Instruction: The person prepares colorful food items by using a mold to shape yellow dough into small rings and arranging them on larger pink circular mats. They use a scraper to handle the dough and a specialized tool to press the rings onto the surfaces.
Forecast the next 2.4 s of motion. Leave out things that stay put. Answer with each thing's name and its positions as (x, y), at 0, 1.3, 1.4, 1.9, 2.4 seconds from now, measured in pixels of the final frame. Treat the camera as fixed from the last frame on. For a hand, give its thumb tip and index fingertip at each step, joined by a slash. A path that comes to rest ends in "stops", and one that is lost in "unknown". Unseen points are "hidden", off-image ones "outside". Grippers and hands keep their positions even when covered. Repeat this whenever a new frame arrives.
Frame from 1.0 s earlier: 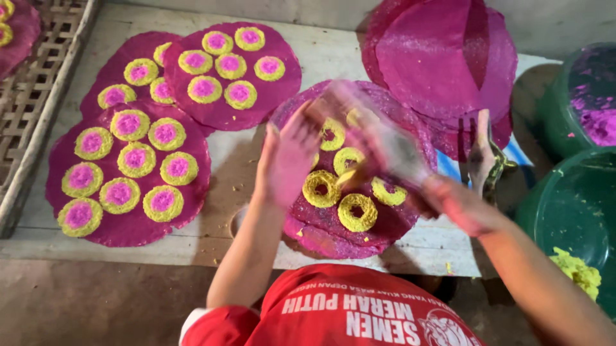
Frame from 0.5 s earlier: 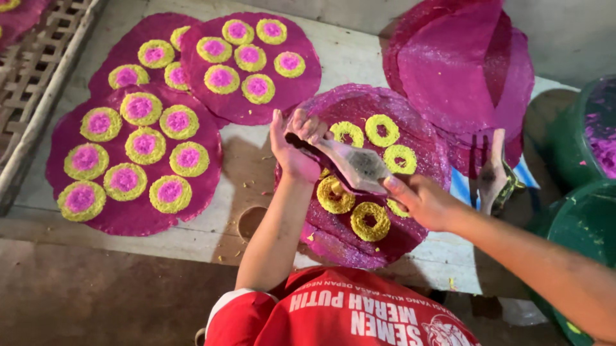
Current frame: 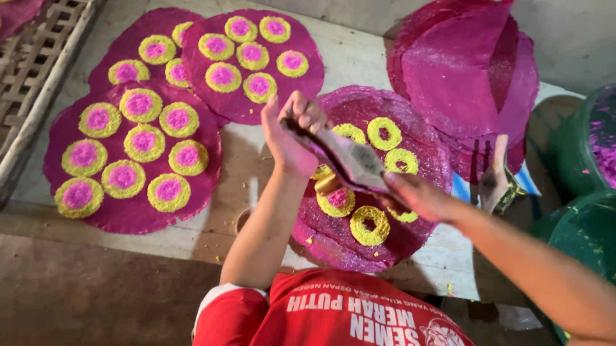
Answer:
metal dough press with brass nozzle: (354, 163) (376, 126) (372, 131) (383, 127) (402, 141)
left hand: (273, 98)/(295, 117) (309, 64)/(322, 81) (310, 69)/(322, 85) (317, 70)/(348, 81) (356, 148)/(352, 121)
right hand: (390, 172)/(391, 201) (400, 141)/(401, 163) (397, 145)/(396, 165) (409, 145)/(403, 159) (435, 162)/(425, 179)

